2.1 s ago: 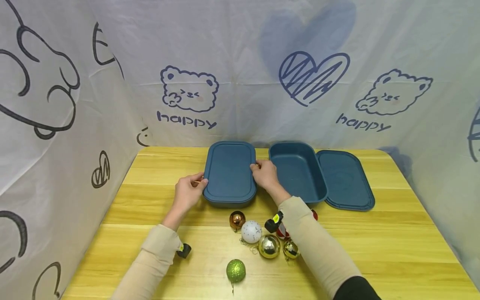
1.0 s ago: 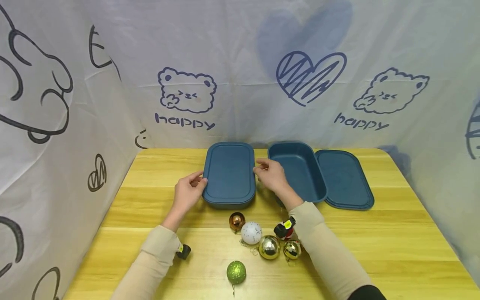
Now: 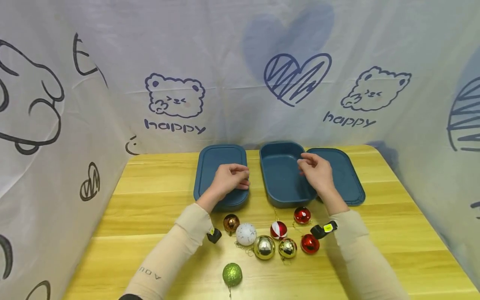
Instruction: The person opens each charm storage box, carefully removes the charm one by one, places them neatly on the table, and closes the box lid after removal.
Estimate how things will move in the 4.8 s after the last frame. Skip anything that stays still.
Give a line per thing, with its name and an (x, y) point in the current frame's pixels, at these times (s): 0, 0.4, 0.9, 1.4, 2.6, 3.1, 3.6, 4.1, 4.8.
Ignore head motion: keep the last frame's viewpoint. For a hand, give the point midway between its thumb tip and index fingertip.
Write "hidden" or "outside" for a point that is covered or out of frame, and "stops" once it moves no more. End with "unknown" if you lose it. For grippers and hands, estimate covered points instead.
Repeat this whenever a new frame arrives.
dark blue plastic box lid: (337, 175) (337, 175) (337, 175) (337, 175) (336, 176) (338, 175) (339, 171) (339, 165) (331, 159)
left hand: (247, 170) (260, 172) (263, 176) stops
right hand: (295, 157) (318, 159) (344, 168) (355, 177) (357, 183) (360, 175) (357, 165) (355, 154) (345, 148)

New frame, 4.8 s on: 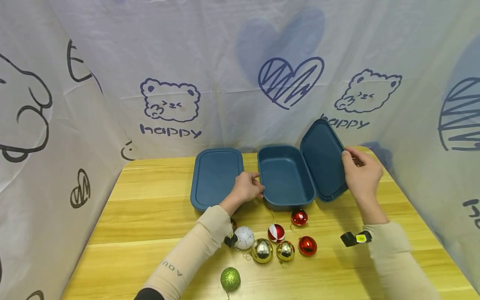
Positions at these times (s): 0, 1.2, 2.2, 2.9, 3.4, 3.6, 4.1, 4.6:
dark blue plastic box lid: (325, 160) (303, 154) (298, 171) (294, 173) (294, 176) (293, 176) (289, 176) (285, 175)
left hand: (259, 178) (268, 163) (274, 158) (268, 163) (266, 166) (266, 166) (261, 167) (260, 171)
right hand: (339, 149) (300, 155) (277, 176) (312, 168) (311, 173) (310, 173) (308, 172) (303, 172)

